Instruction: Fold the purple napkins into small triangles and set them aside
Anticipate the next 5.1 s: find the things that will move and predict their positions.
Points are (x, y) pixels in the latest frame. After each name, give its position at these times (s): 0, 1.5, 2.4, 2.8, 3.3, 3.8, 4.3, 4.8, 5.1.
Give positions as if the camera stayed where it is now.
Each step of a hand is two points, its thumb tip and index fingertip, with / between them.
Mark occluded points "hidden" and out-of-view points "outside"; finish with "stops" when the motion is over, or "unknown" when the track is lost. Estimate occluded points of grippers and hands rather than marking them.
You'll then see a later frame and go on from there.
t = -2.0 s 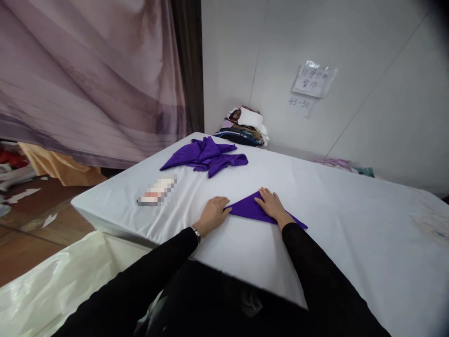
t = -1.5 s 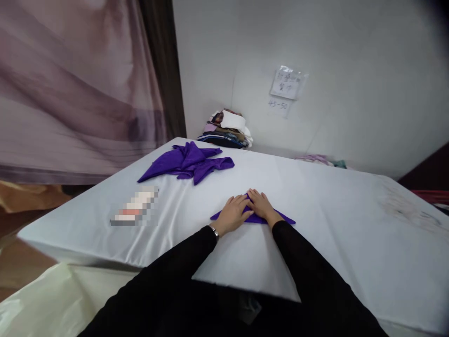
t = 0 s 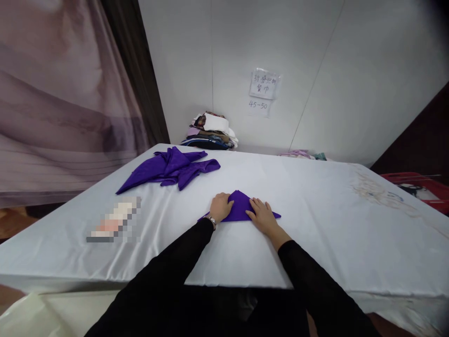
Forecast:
right hand: (247, 211)/(249, 200) (249, 211)/(250, 198) (248, 210)/(249, 199) (247, 212)/(247, 203) (237, 207)/(237, 198) (241, 210)/(241, 198) (262, 208)/(264, 198) (247, 211)/(249, 199) (257, 204)/(261, 195)

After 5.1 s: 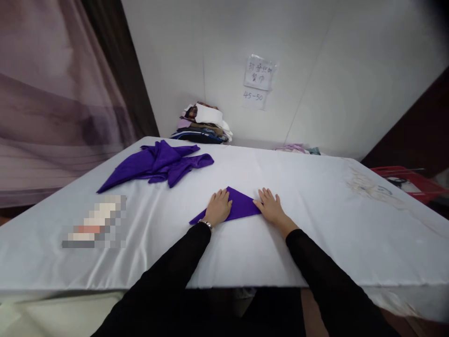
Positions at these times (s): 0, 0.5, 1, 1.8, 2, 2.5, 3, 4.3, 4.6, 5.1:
purple cloth napkin: (236, 205) (230, 209) stops
left hand: (231, 201)/(230, 193) (227, 201)/(228, 194) (182, 205)/(184, 210) (194, 223)/(191, 226) (193, 220)/(191, 225) (187, 222)/(188, 225) (192, 227)/(193, 225) (192, 225)/(192, 224) (188, 223)/(192, 225) (193, 222)/(193, 225)
right hand: (253, 201)/(256, 191) (228, 206)/(228, 195) stops

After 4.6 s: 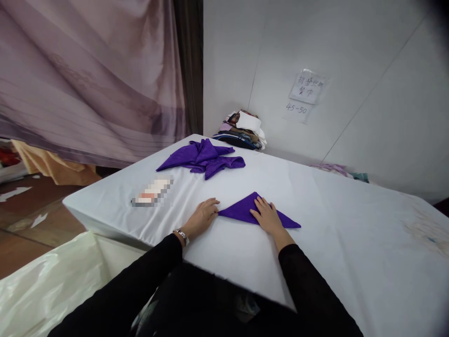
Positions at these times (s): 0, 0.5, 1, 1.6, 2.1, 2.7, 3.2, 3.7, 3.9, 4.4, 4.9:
purple cloth napkin: (252, 211) (252, 211) (252, 211) (253, 211) (252, 210) (251, 210) (252, 208) (257, 208) (255, 207) (257, 213) (257, 238)
left hand: (215, 213)/(218, 215) (220, 213)/(218, 216) (218, 212)/(217, 216) (218, 215)/(221, 213) (227, 211)/(225, 215) (226, 210)/(228, 209) (254, 221)/(250, 205) (251, 223)/(249, 203) (241, 219)/(246, 203) (239, 236)/(245, 219) (248, 229)/(252, 227)
right hand: (252, 210)/(254, 201) (251, 210)/(254, 200) (253, 208)/(255, 200) (258, 203)/(261, 194) (259, 202)/(260, 192) (257, 201)/(258, 192) (258, 201)/(260, 192) (295, 212)/(298, 205) (273, 219)/(274, 206) (252, 237)/(246, 218) (254, 255)/(245, 246)

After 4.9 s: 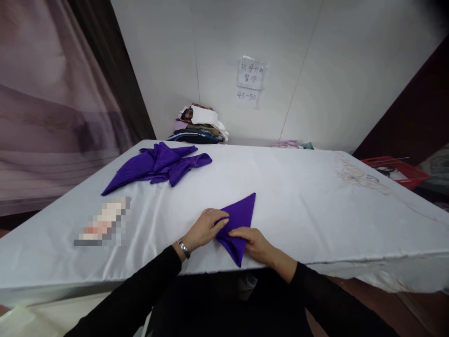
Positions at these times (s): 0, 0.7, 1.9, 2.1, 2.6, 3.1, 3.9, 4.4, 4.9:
purple cloth napkin: (237, 225) (241, 215) (241, 217) (241, 217) (240, 213) (240, 214) (242, 214) (243, 216) (240, 219)
left hand: (227, 220)/(231, 217) (225, 214)/(228, 213) (225, 215)/(229, 212) (223, 212)/(225, 208) (219, 213)/(220, 206) (219, 213)/(220, 205) (241, 213)/(242, 201) (247, 221)/(247, 206) (247, 223)/(246, 205)
right hand: (239, 241)/(229, 236) (249, 203)/(249, 199) (251, 201)/(253, 198) (252, 201)/(254, 197) (251, 196)/(252, 195) (252, 197)/(251, 196) (254, 197)/(253, 195) (254, 197)/(251, 195) (232, 204)/(236, 195)

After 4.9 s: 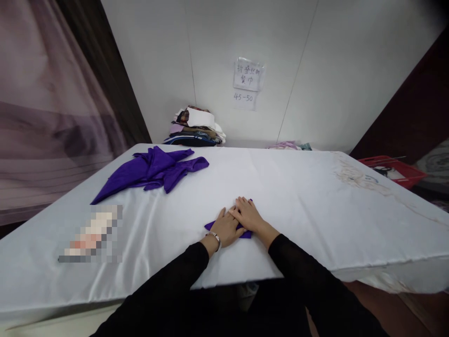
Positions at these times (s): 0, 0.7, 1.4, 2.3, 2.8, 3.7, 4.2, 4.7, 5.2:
purple cloth napkin: (239, 227) (235, 223) (238, 224) (232, 204) (228, 208) stops
left hand: (246, 230)/(245, 211) (204, 236)/(198, 219) (220, 234)/(230, 221) (217, 205)/(217, 206) (204, 209)/(204, 211) (200, 222)/(203, 220) (200, 221)/(202, 221) (200, 220)/(204, 217) (198, 219)/(205, 218)
right hand: (230, 211)/(234, 201) (234, 212)/(238, 202) (238, 212)/(238, 202) (247, 208)/(246, 210) (249, 208)/(249, 208) stops

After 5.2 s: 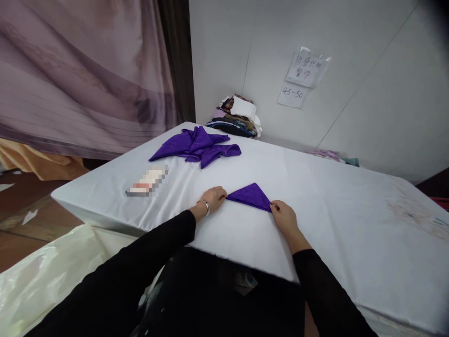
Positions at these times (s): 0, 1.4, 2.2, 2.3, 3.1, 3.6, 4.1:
left hand: (222, 196)/(228, 198) (225, 195)/(232, 191) (226, 195)/(229, 196) (225, 196)/(229, 196) (255, 197)/(257, 187) unknown
right hand: (273, 205)/(270, 204) (274, 208)/(271, 203) (279, 213)/(274, 210) (279, 213)/(273, 209) (278, 212)/(272, 210) (279, 213)/(273, 211) (287, 213)/(281, 211)

